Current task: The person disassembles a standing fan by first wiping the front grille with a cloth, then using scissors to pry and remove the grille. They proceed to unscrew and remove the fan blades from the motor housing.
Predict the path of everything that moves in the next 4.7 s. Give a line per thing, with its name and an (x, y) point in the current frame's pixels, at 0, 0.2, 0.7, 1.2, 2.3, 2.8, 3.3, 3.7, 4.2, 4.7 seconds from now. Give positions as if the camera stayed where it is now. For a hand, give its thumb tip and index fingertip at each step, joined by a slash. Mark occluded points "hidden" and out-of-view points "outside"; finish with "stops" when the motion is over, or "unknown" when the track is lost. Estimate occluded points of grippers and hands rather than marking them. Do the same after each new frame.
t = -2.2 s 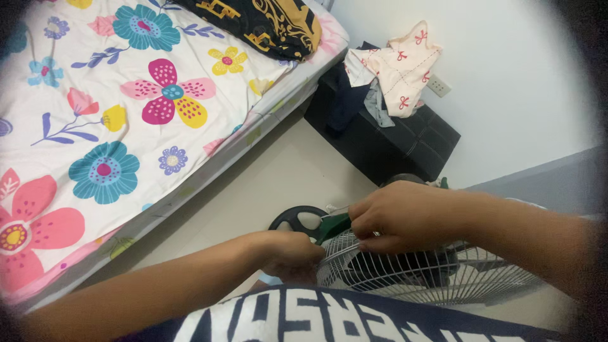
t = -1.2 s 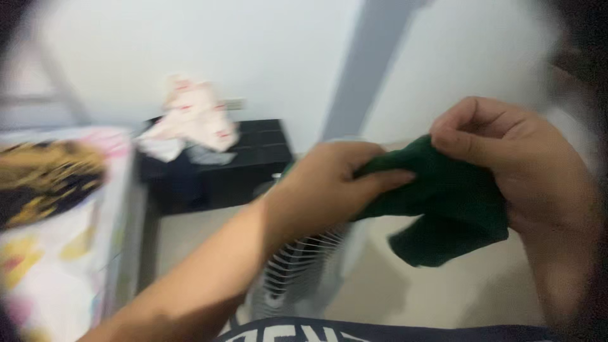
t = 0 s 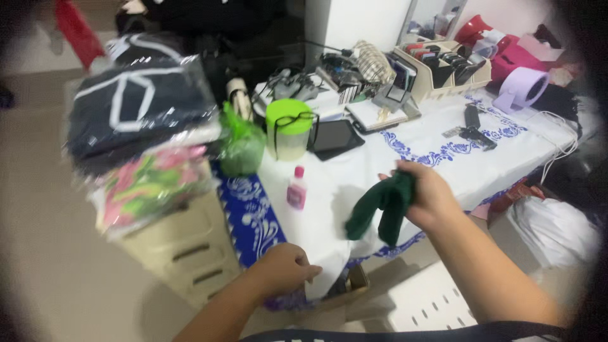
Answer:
dark green cloth: (388, 197) (369, 193) (341, 191) (311, 165) (311, 165) (311, 165) (311, 165) (311, 165) hidden hidden
scissors with light green handles: hidden hidden hidden hidden hidden (409, 61) (390, 68) (334, 53) (193, 337) hidden
left hand: (320, 269)/(305, 277) (346, 221)/(332, 236) (346, 178)/(345, 198) (295, 191)/(292, 202) (381, 107)/(378, 115) (378, 105)/(376, 114) (397, 78)/(393, 92) (359, 99)/(357, 113) outside unknown
right hand: (402, 160)/(397, 164) (375, 158)/(376, 157) (348, 147)/(355, 153) (304, 156)/(304, 163) (404, 77)/(405, 79) (418, 89)/(420, 92) (399, 93)/(394, 103) (347, 95)/(346, 102) (238, 331)/(244, 303) unknown

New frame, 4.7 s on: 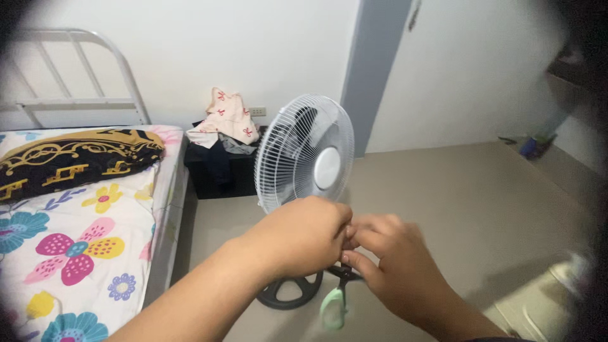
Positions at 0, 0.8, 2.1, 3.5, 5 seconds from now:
scissors with light green handles: (340, 285) (357, 88) (312, 64) (318, 64) (387, 97)
white standing fan with black base: (306, 157) (306, 157) (306, 157) (306, 157) (321, 157)
left hand: (348, 234)/(337, 237) (295, 118)/(286, 119) (303, 108)/(299, 107) (313, 100)/(313, 97) (319, 79)/(315, 83)
right hand: (349, 255)/(350, 246) (316, 95)/(330, 95) (308, 101)/(312, 92) (313, 94)/(312, 88) (364, 90)/(372, 93)

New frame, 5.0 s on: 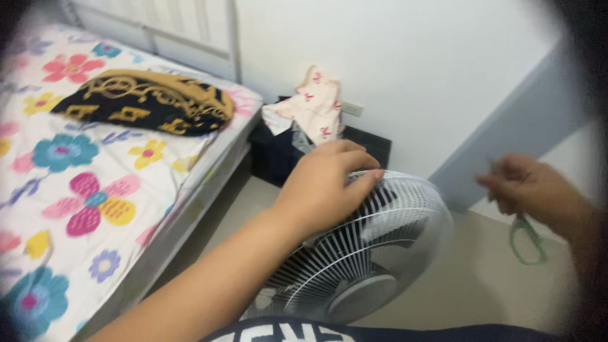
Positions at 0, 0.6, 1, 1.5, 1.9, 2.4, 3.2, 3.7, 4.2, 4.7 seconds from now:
scissors with light green handles: (520, 217) (500, 230) (493, 202) (482, 186) (474, 194) (482, 195) (502, 191) (492, 201) (492, 203) (509, 204)
white standing fan with black base: (350, 252) (353, 256) (345, 263) (334, 262) (349, 255) (351, 251) (349, 254) (344, 252) stops
left hand: (377, 178)/(372, 171) (456, 225)/(414, 171) (464, 229)/(415, 169) (472, 232)/(427, 179) (471, 224)/(434, 173) (467, 225)/(436, 175) (475, 223)/(436, 174) (472, 220)/(432, 171) stops
right hand: (479, 180)/(492, 189) (459, 204)/(468, 210) (454, 200)/(461, 201) (446, 201)/(448, 201) (443, 201)/(447, 206) (450, 202)/(454, 207) (462, 197)/(467, 197) (450, 196)/(459, 200) (451, 192)/(462, 198) (459, 187)/(459, 192)

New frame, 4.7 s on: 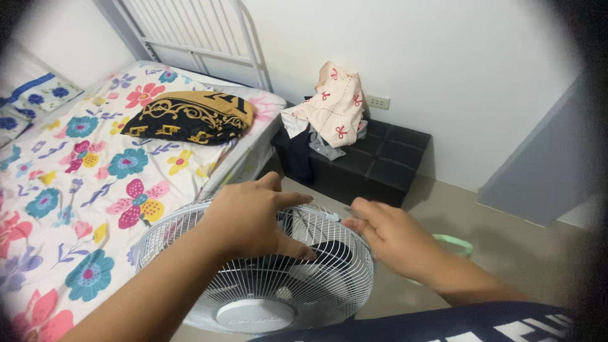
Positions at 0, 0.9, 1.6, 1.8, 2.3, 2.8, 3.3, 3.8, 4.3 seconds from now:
scissors with light green handles: (418, 245) (406, 248) (423, 186) (448, 209) (401, 261) (416, 305) (387, 327) (370, 340) (360, 334)
white standing fan with black base: (255, 271) (254, 270) (228, 276) (224, 275) (227, 268) (265, 270) (277, 259) (260, 272) (275, 268)
left hand: (309, 265)/(308, 198) (310, 266)/(310, 197) (307, 273)/(308, 204) (306, 270)/(306, 201) (313, 263)/(287, 218) (299, 208)/(276, 202) (291, 195)/(271, 192) (289, 192)/(263, 188) (278, 189)/(258, 184)
right hand: (353, 217)/(358, 222) (345, 228)/(361, 236) (347, 221)/(360, 210) (361, 226)/(384, 219) (361, 245)/(364, 243) (386, 265)/(381, 266) (362, 298)/(360, 299) (355, 304)/(357, 307) (347, 296)/(343, 297)

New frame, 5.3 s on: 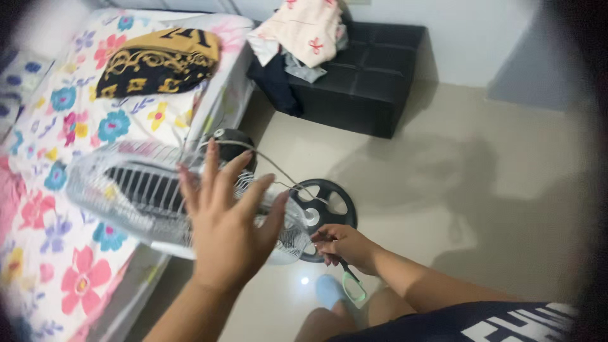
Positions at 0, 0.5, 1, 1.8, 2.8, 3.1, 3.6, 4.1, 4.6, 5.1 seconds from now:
scissors with light green handles: (346, 270) (358, 269) (367, 258) (337, 235) (333, 238) (332, 235) (321, 220) (315, 224) (324, 235) (323, 240)
white standing fan with black base: (190, 199) (151, 270) (262, 266) (244, 218) (255, 230) (264, 224) (243, 208) (246, 208) (237, 205) (236, 204)
left hand: (280, 201)/(270, 185) (290, 215)/(260, 192) (331, 236)/(245, 256) (281, 229)/(285, 217) (286, 244)/(289, 243) (314, 186)/(281, 172) (279, 175)/(253, 161) (273, 175)/(253, 167) (265, 170)/(235, 159) (266, 168)/(239, 160)
right hand: (320, 248)/(313, 243) (329, 252)/(324, 251) (335, 243)/(328, 244) (313, 222)/(308, 225) (307, 227)/(305, 233) (311, 223)/(306, 226) (308, 218)/(304, 221) (304, 222)/(299, 225) (304, 224)/(302, 229) (301, 221)/(301, 231)

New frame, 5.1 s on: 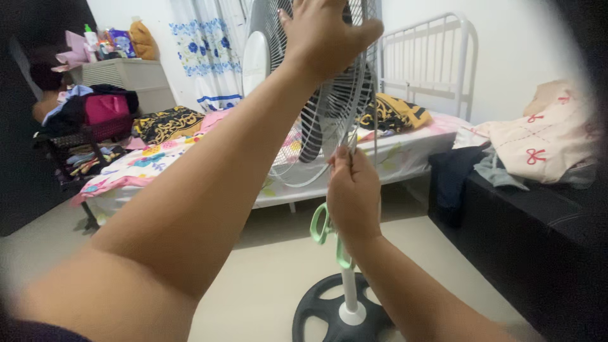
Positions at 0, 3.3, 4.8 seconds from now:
scissors with light green handles: (336, 217) (368, 178) (344, 127)
left hand: (372, 30)/outside (254, 107)/(230, 114) (266, 123)/(300, 123)
right hand: (341, 152)/(329, 166) (355, 129)/(356, 134) (331, 128)/(337, 142)

